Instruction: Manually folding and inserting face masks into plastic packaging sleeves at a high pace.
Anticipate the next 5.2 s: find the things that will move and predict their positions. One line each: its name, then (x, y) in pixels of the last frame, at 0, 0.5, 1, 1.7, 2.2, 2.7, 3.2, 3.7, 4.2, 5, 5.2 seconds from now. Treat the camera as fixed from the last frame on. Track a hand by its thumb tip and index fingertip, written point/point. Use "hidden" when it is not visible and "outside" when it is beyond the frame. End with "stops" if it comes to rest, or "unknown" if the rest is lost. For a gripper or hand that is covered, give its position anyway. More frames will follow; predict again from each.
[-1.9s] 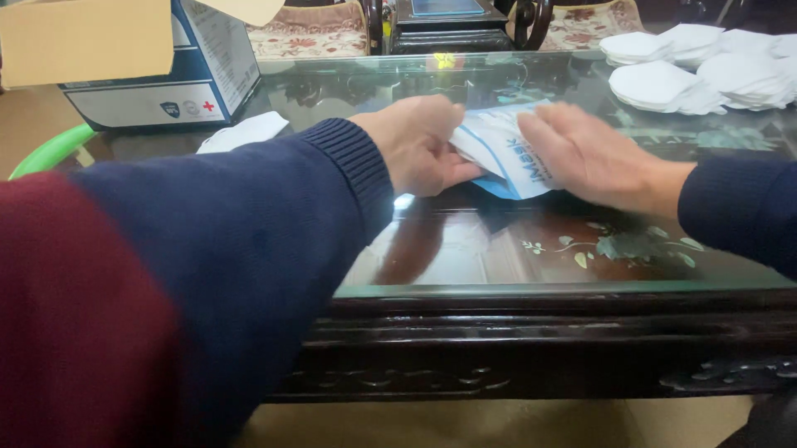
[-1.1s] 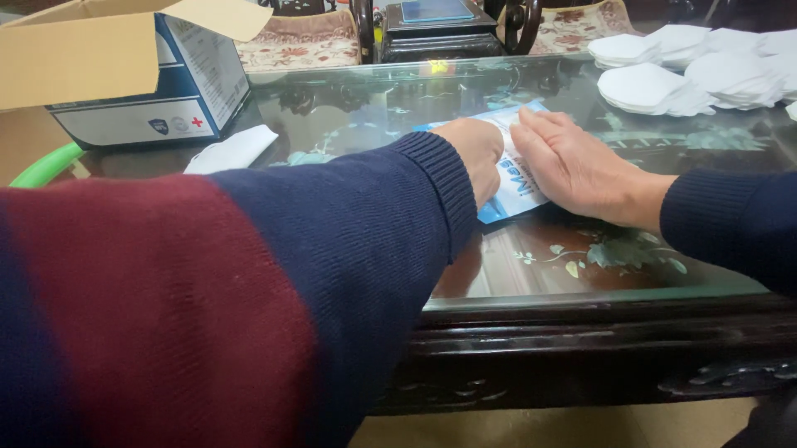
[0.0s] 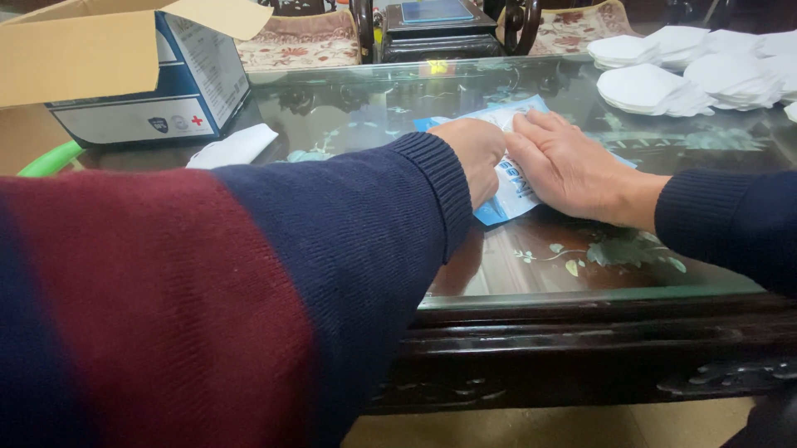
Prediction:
blue and white plastic mask pouch: (511, 168) (506, 161) (561, 148) (578, 147) (576, 148) (575, 148) (574, 146) (571, 145) (582, 132) (604, 108) (604, 108)
white folded face mask: (234, 148) (234, 148) (234, 148) (234, 148) (242, 146) (241, 137) (444, 125) (440, 112) (435, 122) (438, 102) (442, 107)
left hand: (467, 181)/(473, 171) (486, 182)/(463, 159) (377, 146)/(386, 141) (378, 149)/(388, 145) (227, 151)/(196, 161) (244, 163)/(205, 153) (381, 126)/(410, 120) (409, 127)/(412, 136) (414, 121)/(413, 135) (428, 143)/(430, 151) (425, 143)/(427, 147)
right hand: (504, 137)/(506, 152) (500, 146)/(515, 162) (565, 143)/(586, 161) (589, 134)/(610, 159) (588, 136)/(606, 160) (589, 133)/(609, 161) (589, 134)/(608, 159) (584, 128)/(623, 147) (446, 138)/(460, 142) (453, 141)/(458, 142) (461, 137)/(459, 142)

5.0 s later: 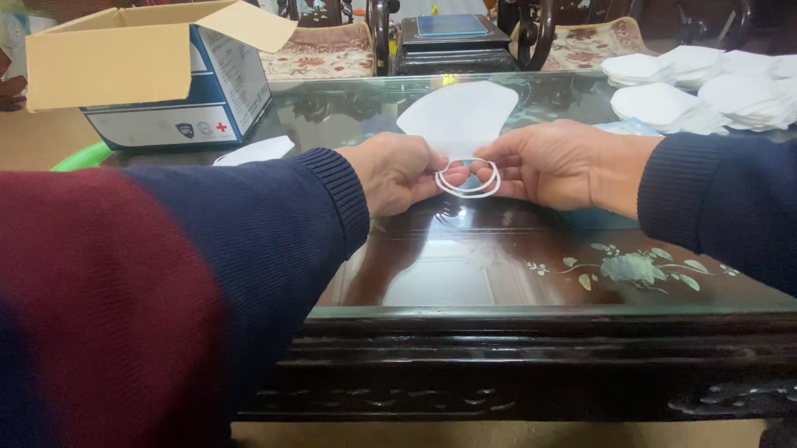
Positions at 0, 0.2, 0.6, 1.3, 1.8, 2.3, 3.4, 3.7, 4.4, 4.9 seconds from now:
blue and white plastic mask pouch: (626, 128) (626, 128) (626, 128) (626, 128) (575, 160) (530, 148) (514, 173) (516, 175) (513, 176) (505, 169)
white folded face mask: (458, 117) (463, 122) (455, 157) (453, 156) (456, 161) (492, 161) hidden hidden hidden hidden
left hand: (446, 156)/(446, 164) (442, 155)/(443, 160) (419, 128)/(440, 140) (444, 144)/(437, 145) (438, 154)/(439, 145) (478, 155)/(481, 148) (451, 157)/(438, 188) (434, 155)/(424, 178) (435, 148)/(424, 165) (380, 153)/(371, 169)
right hand: (471, 155)/(476, 156) (479, 151)/(477, 156) (474, 160)/(476, 158) (499, 135)/(509, 133) (560, 175)/(586, 151) (544, 133)/(549, 144) (517, 141)/(504, 135) (517, 145)/(508, 141) (511, 157)/(513, 162) (504, 158)/(517, 169)

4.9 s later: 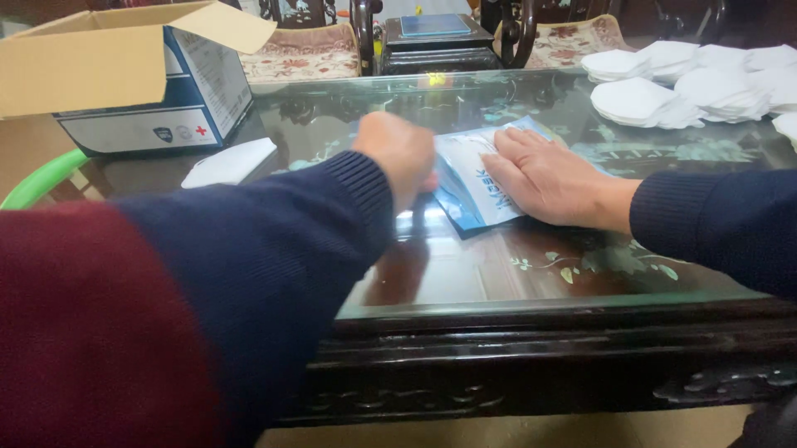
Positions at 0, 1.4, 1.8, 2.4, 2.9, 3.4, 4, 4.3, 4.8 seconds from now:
blue and white plastic mask pouch: (488, 172) (555, 156) (553, 156) (556, 155) (556, 154) (572, 139) (593, 119) stops
white folded face mask: (230, 164) (238, 162) (238, 163) (322, 94) (435, 129) (436, 141) (428, 118) (438, 142) (438, 157)
left hand: (363, 158)/(355, 174) (236, 177)/(188, 173) (237, 175)/(188, 175) (281, 96)/(281, 113) (392, 151)/(404, 143) (410, 126)/(410, 141) (429, 156)/(426, 159) (424, 152)/(427, 153) (423, 138)/(419, 149)
right hand: (487, 160)/(500, 170) (568, 145)/(593, 168) (567, 144)/(595, 167) (566, 143)/(592, 167) (561, 141)/(602, 156) (445, 154)/(448, 157) (451, 149)/(451, 152) (453, 144)/(446, 146) (454, 153)/(466, 147)

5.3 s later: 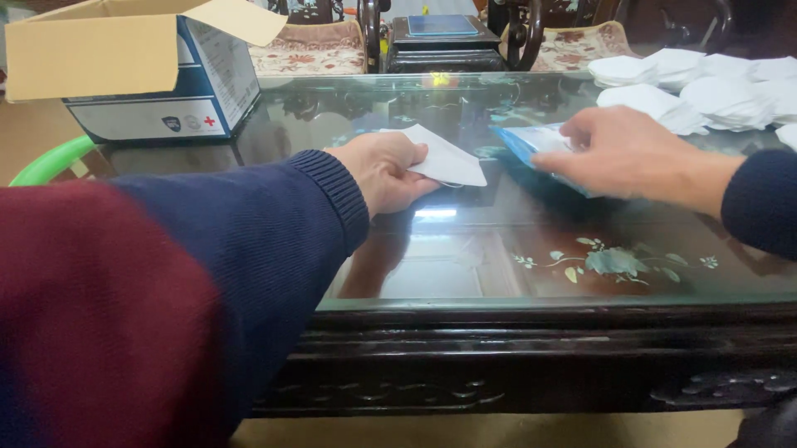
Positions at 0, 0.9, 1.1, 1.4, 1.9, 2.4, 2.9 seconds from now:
blue and white plastic mask pouch: (548, 148) (495, 172) (507, 168) (513, 172) (514, 174) (512, 170) (493, 110)
white folded face mask: (441, 157) (452, 166) (462, 159) hidden hidden hidden hidden
left hand: (422, 153)/(427, 148) (444, 136)/(449, 153) (453, 113)/(456, 143) (510, 124)/(476, 149) (450, 183)/(456, 162) (454, 196)/(435, 191) (425, 114)/(433, 124)
right hand: (537, 156)/(566, 135) (497, 117)/(501, 137) (510, 121)/(511, 146) (517, 134)/(525, 170) (520, 136)/(525, 173) (518, 143)/(501, 152) (565, 124)/(580, 165)

